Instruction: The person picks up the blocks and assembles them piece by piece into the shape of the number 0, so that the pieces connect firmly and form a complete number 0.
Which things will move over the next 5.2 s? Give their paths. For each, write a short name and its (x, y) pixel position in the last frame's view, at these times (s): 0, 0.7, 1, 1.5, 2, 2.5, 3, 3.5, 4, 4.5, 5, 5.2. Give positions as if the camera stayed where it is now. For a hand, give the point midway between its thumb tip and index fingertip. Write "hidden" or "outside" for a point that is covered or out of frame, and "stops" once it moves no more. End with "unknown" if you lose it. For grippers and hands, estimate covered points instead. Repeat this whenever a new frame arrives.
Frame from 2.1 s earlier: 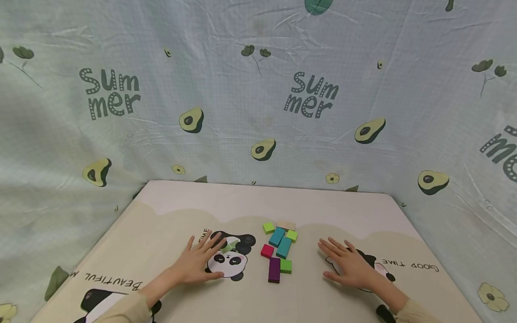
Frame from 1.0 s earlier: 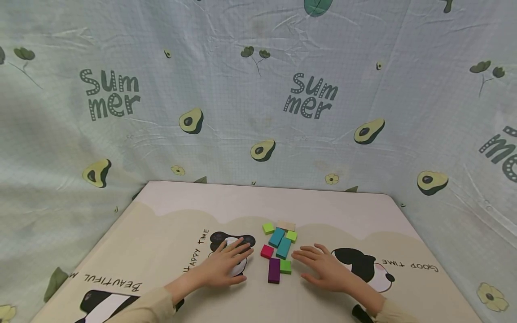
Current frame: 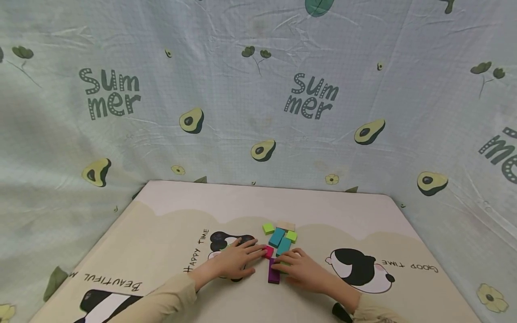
purple rectangular block: (274, 271) (274, 272) (274, 273) (274, 274) (276, 270) (290, 265) (305, 259) stops
right hand: (274, 274) (269, 275) (268, 273) (269, 271) (272, 269) (287, 266) (301, 261) stops

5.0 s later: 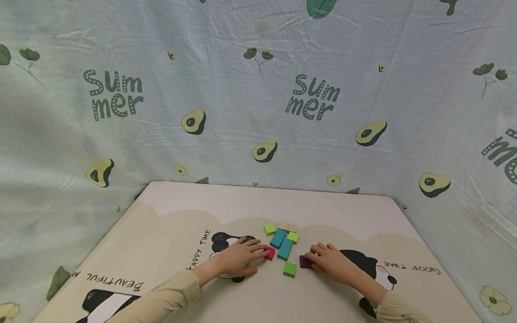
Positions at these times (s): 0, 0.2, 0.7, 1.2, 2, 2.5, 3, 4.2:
red square block: (270, 253) (270, 253) (269, 254) (268, 254) (275, 248) (290, 249) (294, 250) (292, 253)
left hand: (260, 261) (262, 259) (266, 255) (264, 253) (274, 250) (289, 250) (293, 252) (293, 255)

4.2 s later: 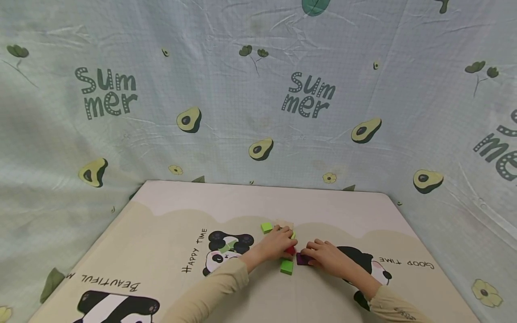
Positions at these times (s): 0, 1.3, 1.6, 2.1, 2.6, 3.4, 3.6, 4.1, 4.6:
left hand: (290, 252) (284, 256) (282, 259) stops
right hand: (301, 259) (301, 259) (301, 259) (301, 259) (301, 259) (302, 259) (302, 260) (297, 269) (286, 276)

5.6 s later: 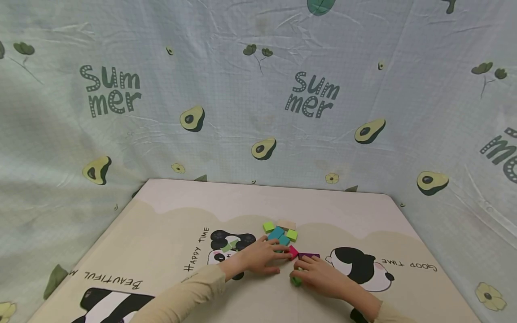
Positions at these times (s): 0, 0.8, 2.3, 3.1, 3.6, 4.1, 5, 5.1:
green square block: (296, 279) (315, 277) (328, 256) stops
right hand: (292, 282) (309, 280) (324, 256) stops

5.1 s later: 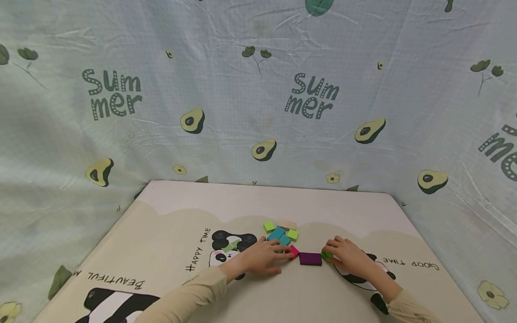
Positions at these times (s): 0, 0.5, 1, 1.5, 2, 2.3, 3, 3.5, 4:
left hand: (284, 263) (286, 261) (284, 248) (281, 246) (282, 240) (285, 236) stops

